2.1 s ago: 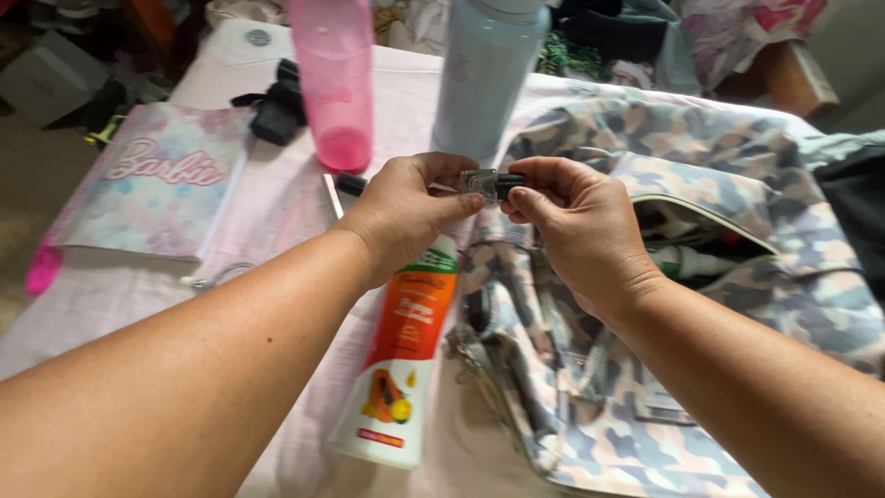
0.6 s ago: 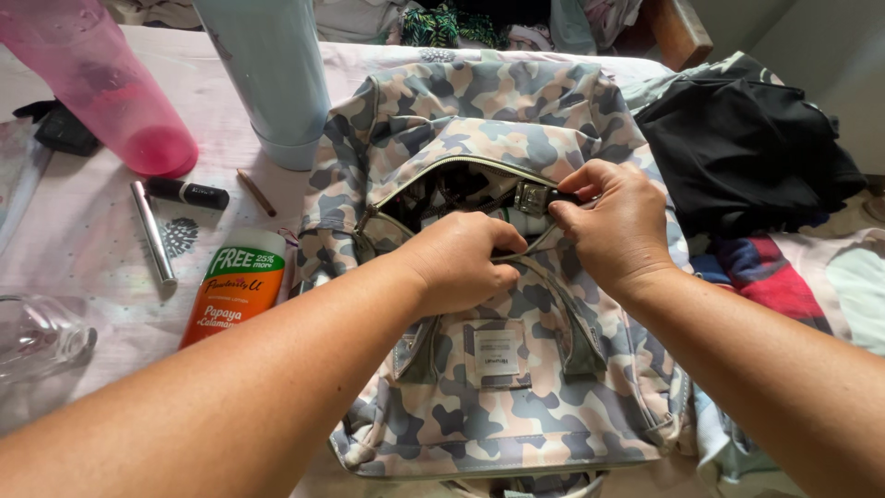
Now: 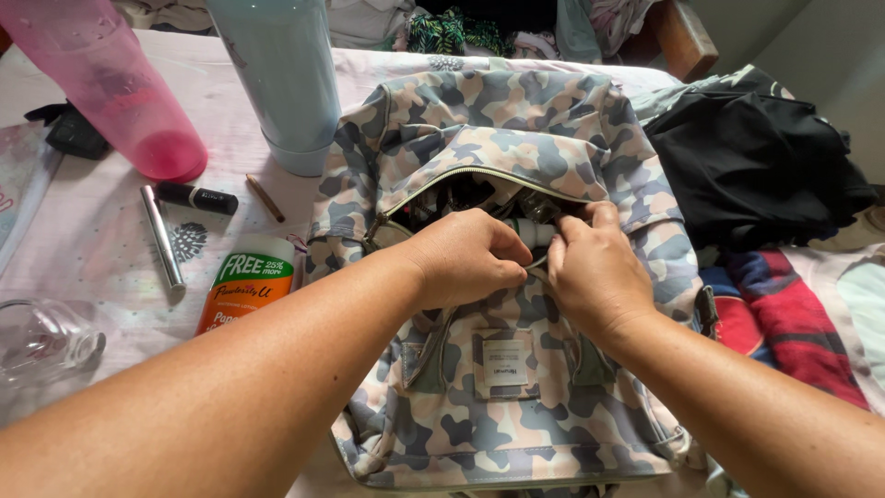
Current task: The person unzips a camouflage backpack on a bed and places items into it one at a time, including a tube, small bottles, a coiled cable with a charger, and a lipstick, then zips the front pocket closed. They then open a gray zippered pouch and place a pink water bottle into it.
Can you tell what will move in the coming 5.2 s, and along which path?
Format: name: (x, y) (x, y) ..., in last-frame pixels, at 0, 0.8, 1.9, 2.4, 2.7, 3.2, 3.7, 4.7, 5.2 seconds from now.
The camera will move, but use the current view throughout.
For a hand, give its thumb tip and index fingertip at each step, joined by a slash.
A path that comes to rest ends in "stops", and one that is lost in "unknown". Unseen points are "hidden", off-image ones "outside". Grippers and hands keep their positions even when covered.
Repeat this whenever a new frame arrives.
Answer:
slim silver cosmetic tube: (162, 238) (162, 238) (169, 227) (188, 231) hidden hidden hidden hidden hidden
black lipstick: (196, 198) (196, 198) (212, 187) (227, 193) (236, 197) (270, 166) (359, 161) hidden hidden
short brown cosmetic pencil: (265, 198) (265, 198) (265, 198) (277, 194) (270, 187) (270, 159) (407, 196) (540, 222) hidden
pink and gray camouflage backpack: (501, 284) (514, 272) (509, 263) (509, 263) (509, 263) (509, 263) (509, 263) (489, 279) (489, 279)
left hand: (518, 278)/(525, 262) (437, 230)/(450, 229) (246, 189)/(227, 166) (247, 220)/(239, 213) (235, 242)/(220, 189) (274, 203)/(256, 165) (365, 196)/(344, 159) (491, 235)/(518, 213) (491, 246)/(539, 217)
right hand: (554, 239)/(558, 232) (501, 241)/(507, 201) (288, 240)/(285, 215) (280, 237)/(311, 229) (283, 231)/(302, 226) (308, 216)/(297, 182) (455, 251)/(432, 213) (545, 276)/(540, 233) (539, 272)/(527, 228)

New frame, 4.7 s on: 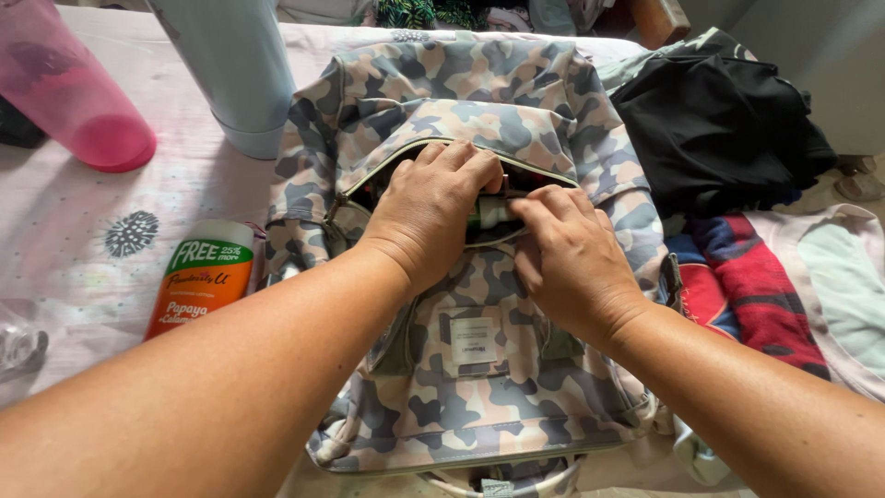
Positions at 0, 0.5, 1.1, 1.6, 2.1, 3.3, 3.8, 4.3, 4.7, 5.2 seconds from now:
left hand: (466, 210)/(492, 185) (467, 222)/(513, 189) (469, 203)/(497, 171) (462, 211)/(507, 161) (452, 216)/(496, 156) (435, 197)/(453, 172) (441, 223)/(459, 190) (431, 215)/(446, 202) (421, 201)/(433, 178) (434, 207)/(418, 161)
right hand: (522, 249)/(515, 206) (516, 246)/(502, 201) (510, 248)/(494, 199) (515, 248)/(492, 195) (514, 248)/(493, 194) (514, 248)/(491, 181) (517, 250)/(511, 176) (500, 250)/(456, 168) (499, 243)/(469, 178) (509, 211)/(478, 176)

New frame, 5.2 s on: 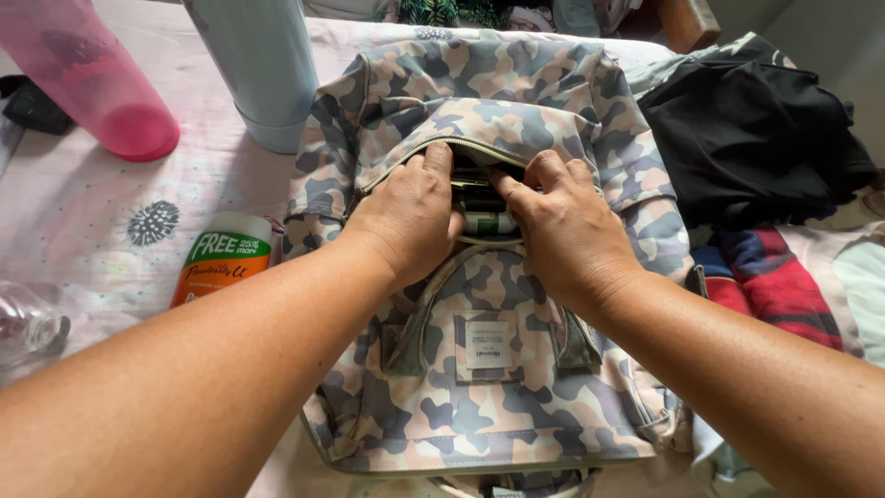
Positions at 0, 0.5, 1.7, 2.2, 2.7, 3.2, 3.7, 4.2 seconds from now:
left hand: (451, 210)/(437, 163) (427, 186)/(438, 149) (433, 194)/(443, 183) (412, 213)/(396, 163) (405, 190)/(405, 186) (402, 202)/(402, 186) (406, 213)/(389, 196) (403, 226)/(393, 195)
right hand: (528, 217)/(498, 181) (519, 210)/(513, 188) (539, 222)/(552, 213) (506, 251)/(501, 237) (508, 248)/(502, 248) (490, 277)/(449, 238) (473, 287)/(446, 255) (472, 286)/(445, 256)

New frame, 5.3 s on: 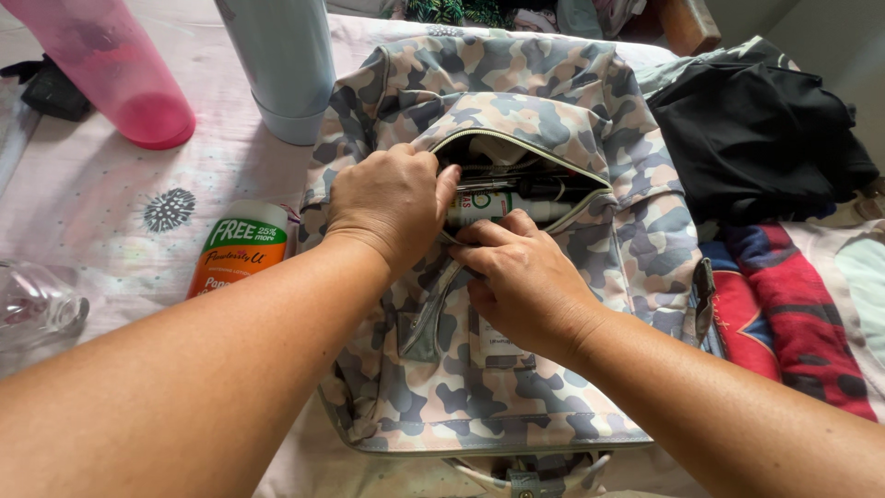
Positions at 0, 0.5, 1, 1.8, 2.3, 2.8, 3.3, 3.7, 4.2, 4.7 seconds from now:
clear glass perfume bottle: (35, 304) (35, 304) (35, 304) (56, 297) (68, 292) (223, 157) (420, 186) (484, 200) (477, 170) (465, 166)
pink and gray camouflage backpack: (503, 246) (506, 244) (507, 246) (498, 256) (498, 256) (498, 256) (498, 256) (494, 264) (495, 260) (488, 253)
left hand: (453, 173)/(425, 182) (420, 187)/(435, 180) (364, 208)/(355, 182) (157, 283)/(101, 231) (138, 323)/(97, 279) (276, 145)/(228, 162) (413, 140)/(401, 165) (448, 195)/(459, 159) (451, 199)/(453, 124) (447, 179)/(455, 137)
right hand: (479, 281)/(452, 256) (480, 279)/(455, 257) (448, 263)/(435, 253) (255, 284)/(218, 251) (232, 291)/(195, 248) (256, 244)/(289, 156) (406, 215)/(442, 162) (483, 215)/(513, 197) (479, 176)/(498, 165) (472, 158)/(495, 174)

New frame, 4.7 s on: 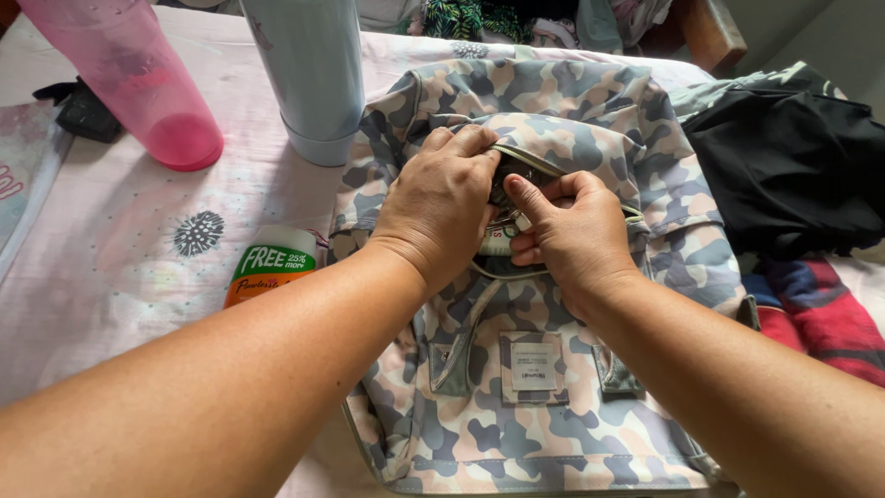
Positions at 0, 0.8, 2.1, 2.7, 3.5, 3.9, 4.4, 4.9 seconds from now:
left hand: (487, 202)/(497, 159) (478, 173)/(482, 144) (483, 216)/(511, 164) (450, 223)/(452, 189) (409, 210)/(409, 198) (415, 207)/(402, 196) (419, 203)/(408, 198) (422, 212)/(431, 190)
right hand: (513, 181)/(533, 197) (494, 209)/(504, 213) (532, 196)/(526, 190) (546, 232)/(532, 229) (511, 235)/(512, 232) (475, 244)/(470, 213) (429, 222)/(420, 197) (422, 202)/(417, 192)

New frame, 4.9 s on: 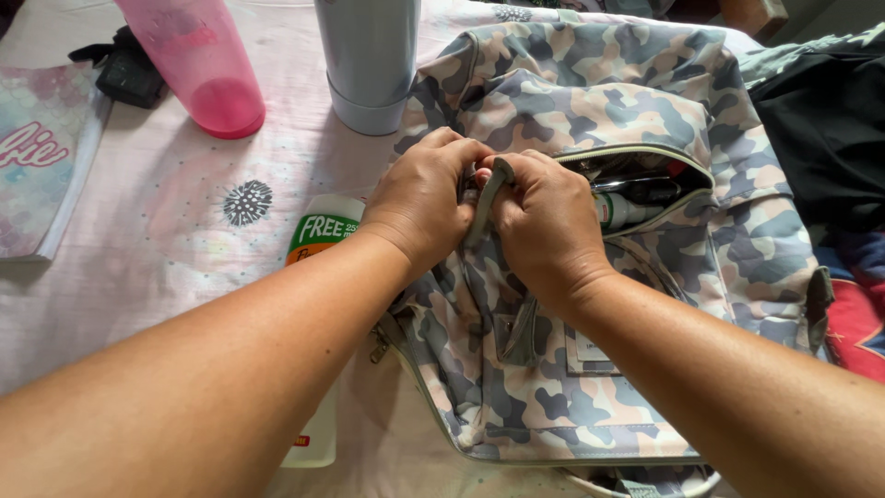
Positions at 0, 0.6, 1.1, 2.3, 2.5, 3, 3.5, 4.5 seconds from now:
left hand: (481, 188)/(491, 165) (479, 197)/(477, 162) (504, 179)/(479, 167) (486, 175)/(472, 160) (487, 174)/(475, 161) (485, 175)/(473, 163) (479, 176)/(468, 167) (586, 219)/(593, 177)
right hand: (487, 176)/(479, 166) (505, 176)/(491, 166) (504, 179)/(488, 161) (582, 176)/(574, 178) (589, 175)/(584, 177) (628, 178)/(616, 176) (649, 175)/(650, 178) (654, 234)/(666, 208)

